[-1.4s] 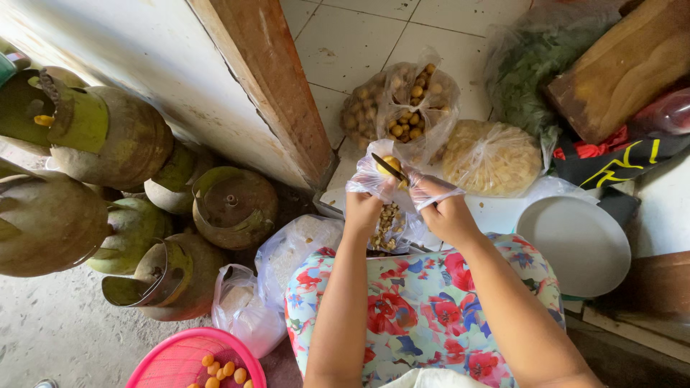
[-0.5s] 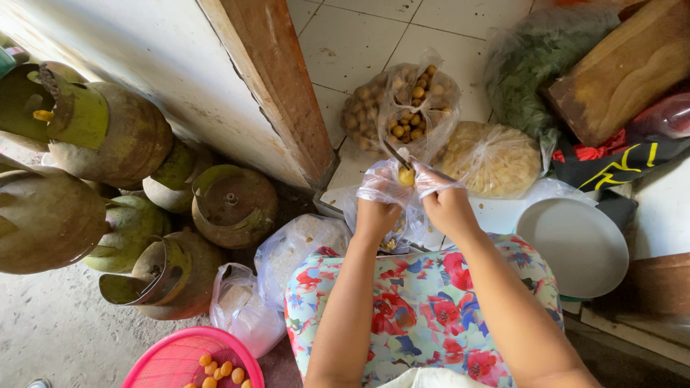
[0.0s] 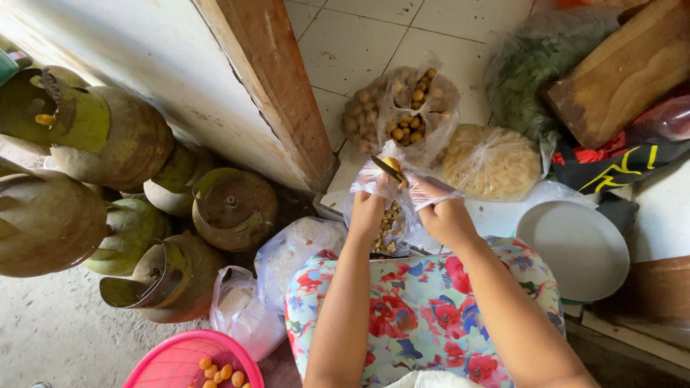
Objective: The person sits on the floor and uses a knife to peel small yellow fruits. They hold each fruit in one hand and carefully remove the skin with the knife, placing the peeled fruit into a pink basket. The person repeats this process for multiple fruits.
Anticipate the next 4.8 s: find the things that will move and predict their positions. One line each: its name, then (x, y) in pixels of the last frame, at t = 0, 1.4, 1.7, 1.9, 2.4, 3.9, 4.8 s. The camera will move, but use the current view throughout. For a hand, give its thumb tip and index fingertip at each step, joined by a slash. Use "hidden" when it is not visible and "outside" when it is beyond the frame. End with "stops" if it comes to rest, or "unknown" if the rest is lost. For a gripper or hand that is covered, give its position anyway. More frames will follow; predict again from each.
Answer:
small dark-bladed knife: (397, 176) (389, 169) (399, 165) (396, 167) (383, 177) (380, 164) (375, 163)
small yellow fruit: (390, 167) (386, 179) (373, 172) (376, 172) (376, 171) (383, 181) (378, 176)
left hand: (383, 179)/(394, 183) (384, 191)/(386, 193) (370, 176)/(376, 175) (366, 178)/(376, 180) (368, 181)/(375, 185) (380, 180)/(384, 183) (371, 176)/(378, 177)
right hand: (417, 195)/(409, 175) (411, 196)/(399, 170) (415, 189)/(410, 166) (411, 190)/(405, 166) (405, 198)/(396, 171) (398, 186)/(388, 166) (397, 186)/(387, 165)

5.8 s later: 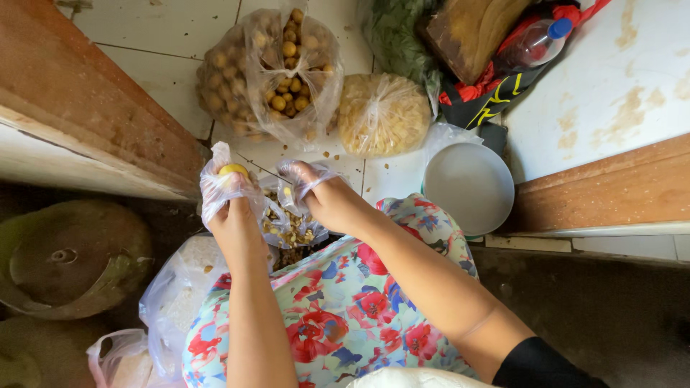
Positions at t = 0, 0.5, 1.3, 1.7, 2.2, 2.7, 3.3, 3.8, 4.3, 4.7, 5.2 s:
small dark-bladed knife: (275, 176) (272, 179) (289, 169) (276, 188) (276, 189) (289, 174) (281, 182) (296, 167) (292, 180) (305, 154) (292, 177)
small yellow fruit: (233, 174) (243, 179) (246, 170) (264, 167) (269, 167) (281, 179) (276, 169) (287, 169) (278, 171) (295, 175) (280, 168)
left hand: (237, 177)/(229, 164) (246, 181)/(237, 167) (238, 181)/(249, 184) (259, 184)/(257, 168) (268, 188)/(265, 189) (289, 185)/(286, 176) (275, 180)/(280, 174) (293, 181)/(288, 169) (286, 187)/(278, 169) (301, 188)/(290, 167) (282, 184)/(276, 168)
right hand: (310, 193)/(285, 163) (313, 197)/(281, 177) (316, 181)/(302, 162) (306, 201)/(287, 181) (311, 205)/(296, 190) (317, 187)/(302, 167) (312, 194)/(297, 178) (323, 188)/(309, 166) (322, 197)/(309, 181) (322, 172)/(310, 151) (321, 196)/(308, 178)

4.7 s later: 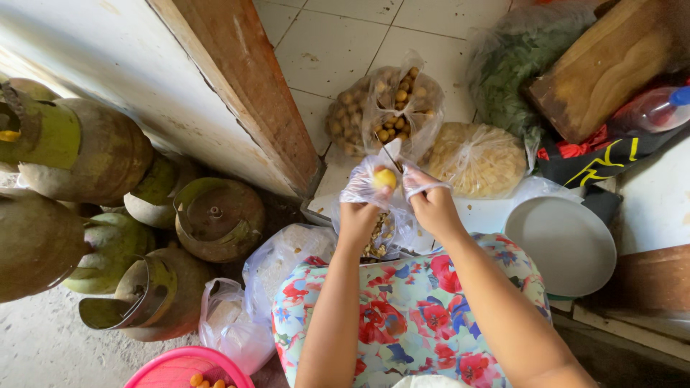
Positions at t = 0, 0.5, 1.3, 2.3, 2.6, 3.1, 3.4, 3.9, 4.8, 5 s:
small dark-bladed knife: (397, 165) (383, 178) (376, 181) (390, 168) (382, 178) (376, 181) (380, 176) (393, 170) (383, 176) (383, 172)
small yellow fruit: (385, 179) (374, 172) (369, 173) (384, 182) (365, 172) (369, 175) (371, 178) (377, 176) stops
left hand: (387, 190)/(382, 173) (373, 184)/(371, 172) (370, 188)/(361, 169) (380, 192)/(378, 175) (364, 185)/(361, 173) (370, 192)/(360, 169) (375, 187)/(370, 172) stops
right hand: (407, 181)/(402, 164) (402, 199)/(395, 182) (396, 199)/(388, 179) (403, 191)/(398, 181) (399, 198)/(392, 183) (397, 200)/(385, 179) (398, 196)/(392, 184) (403, 188)/(398, 185) (397, 191)/(391, 182) (395, 190)/(392, 188)

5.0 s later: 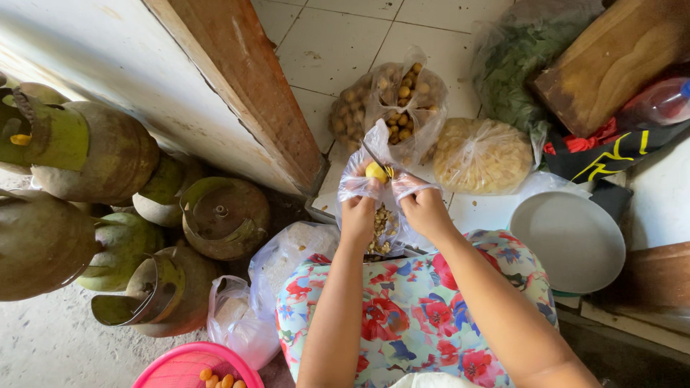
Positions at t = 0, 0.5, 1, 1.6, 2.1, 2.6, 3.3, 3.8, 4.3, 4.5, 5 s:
small dark-bladed knife: (384, 169) (388, 166) (372, 173) (386, 171) (376, 172) (376, 174) (374, 173) (364, 177) (380, 165) (381, 166) (392, 164)
small yellow fruit: (376, 172) (382, 176) (360, 171) (376, 176) (363, 170) (365, 169) (360, 167) (364, 171) (365, 171) (372, 172) (358, 171)
left hand: (375, 182)/(373, 167) (382, 186)/(379, 172) (360, 181)/(357, 168) (377, 185)/(370, 173) (366, 180)/(357, 165) (367, 177)/(360, 163) (354, 177)/(354, 166) (358, 186)/(360, 179) (360, 183)/(366, 176) (365, 183)/(370, 177) (342, 174)/(360, 167)
right hand: (396, 187)/(393, 185) (401, 184)/(395, 175) (392, 195)/(385, 180) (396, 186)/(392, 180) (394, 190)/(391, 184) (394, 192)/(389, 185) (392, 190)/(387, 178) (384, 198)/(374, 171) (393, 184)/(389, 174) (394, 185)/(392, 175) (407, 182)/(397, 153)

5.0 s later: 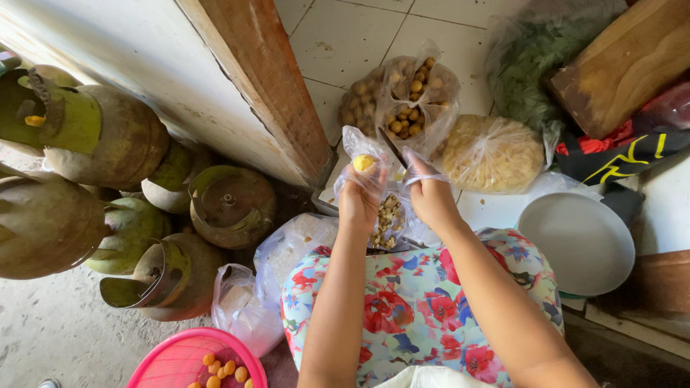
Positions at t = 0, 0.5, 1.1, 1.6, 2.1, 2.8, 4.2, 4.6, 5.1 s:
small dark-bladed knife: (400, 157) (380, 168) (395, 166) (386, 167) (381, 167) (399, 173) (397, 155) (385, 168) (387, 170)
small yellow fruit: (364, 164) (369, 163) (381, 163) (380, 161) (375, 164) (372, 164) (377, 168) (366, 163) (373, 161)
left hand: (349, 167)/(367, 160) (358, 174)/(368, 168) (371, 182)/(378, 177) (375, 187)/(372, 186) (373, 178)/(369, 168) (371, 173)/(367, 156) (378, 185)/(355, 152) (369, 176)/(358, 155) (370, 176)/(367, 152)
right hand: (414, 176)/(405, 147) (398, 185)/(391, 168) (404, 178)/(395, 173) (405, 185)/(401, 171) (402, 185)/(394, 171) (405, 183)/(395, 166) (407, 173)/(402, 156) (400, 188)/(391, 171) (404, 189)/(399, 176)

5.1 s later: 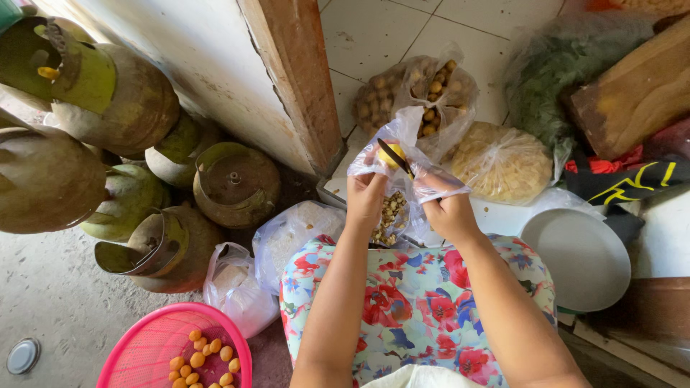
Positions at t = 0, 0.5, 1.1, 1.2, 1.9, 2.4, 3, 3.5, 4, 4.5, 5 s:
small dark-bladed knife: (404, 166) (396, 166) (418, 154) (419, 156) hidden hidden hidden (407, 154) (471, 140) (470, 149) (465, 155)
small yellow fruit: (391, 155) (392, 155) (406, 161) (407, 161) (194, 268) hidden hidden hidden hidden hidden hidden
left hand: (387, 171)/(386, 146) (386, 170)/(386, 147) (403, 172)/(398, 149) (402, 171)/(396, 148) (196, 273)/(184, 270) (139, 353)/(136, 354) (173, 292)/(204, 277) (322, 184)/(317, 166) (391, 135)/(388, 127) (401, 132)/(398, 130) (399, 129)/(395, 130)
right hand: (419, 187)/(416, 173) (417, 189)/(411, 176) (432, 177)/(426, 148) (431, 181)/(423, 150) (410, 164)/(406, 159) (415, 168)/(410, 162) (418, 171)/(408, 159) (421, 169)/(419, 149) (476, 159)/(475, 147) (476, 166)/(471, 154) (473, 172)/(467, 161)

